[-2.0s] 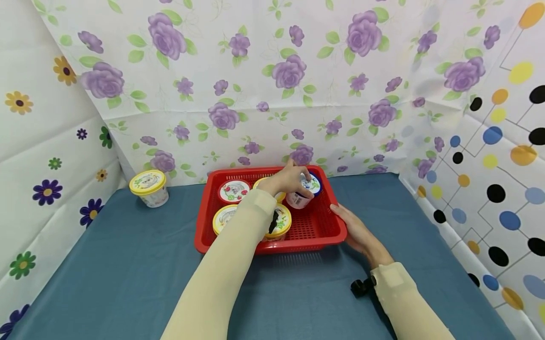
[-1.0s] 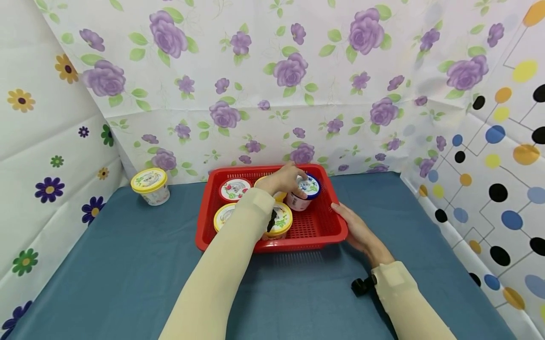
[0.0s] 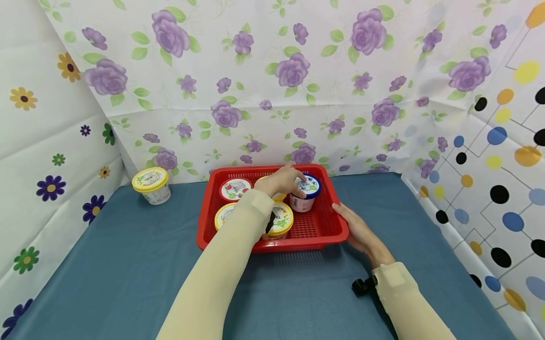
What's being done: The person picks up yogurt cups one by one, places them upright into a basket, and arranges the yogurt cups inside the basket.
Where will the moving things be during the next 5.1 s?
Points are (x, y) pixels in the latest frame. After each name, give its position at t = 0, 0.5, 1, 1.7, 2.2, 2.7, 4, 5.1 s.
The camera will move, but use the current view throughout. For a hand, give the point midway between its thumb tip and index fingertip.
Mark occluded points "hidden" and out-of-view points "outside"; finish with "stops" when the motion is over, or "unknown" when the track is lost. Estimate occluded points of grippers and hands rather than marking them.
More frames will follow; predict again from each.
left hand: (302, 188) (300, 189) (300, 183) (281, 174) (253, 169) (242, 171) (190, 169) (169, 171)

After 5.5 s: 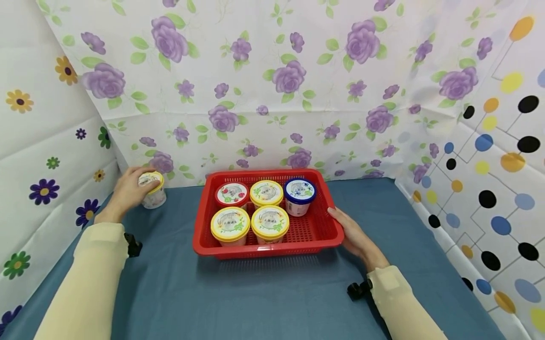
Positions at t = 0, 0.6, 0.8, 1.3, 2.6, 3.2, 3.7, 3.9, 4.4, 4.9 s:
yogurt cup with yellow lid: (151, 190) (152, 190) (151, 189) (153, 191) (155, 192) (152, 179) (159, 166) (169, 161) (191, 152) (213, 150)
left hand: (157, 174) (154, 177) (155, 180) (156, 182) (158, 183) (157, 171) (165, 160) (172, 155) (193, 147) (212, 146)

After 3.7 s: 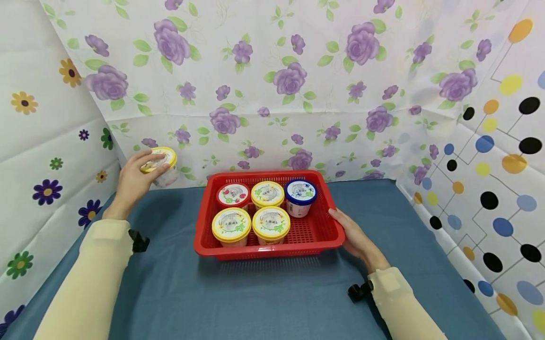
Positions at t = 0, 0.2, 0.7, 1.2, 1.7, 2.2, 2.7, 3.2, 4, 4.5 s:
yogurt cup with yellow lid: (161, 167) (170, 162) (193, 153) (215, 150) (233, 153) (254, 153) (270, 157) (284, 166) (306, 195) (310, 208)
left hand: (166, 161) (174, 156) (195, 148) (214, 147) (232, 150) (254, 150) (271, 153) (284, 162) (307, 191) (313, 204)

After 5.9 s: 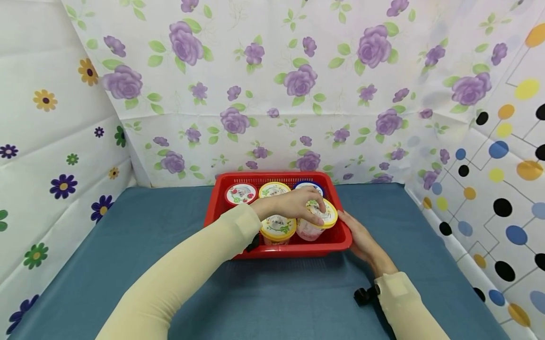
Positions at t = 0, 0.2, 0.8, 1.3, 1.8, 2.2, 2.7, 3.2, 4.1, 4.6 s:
left hand: (318, 218) (317, 221) (310, 219) (309, 214) (311, 213) (311, 213) (310, 224) (306, 220) stops

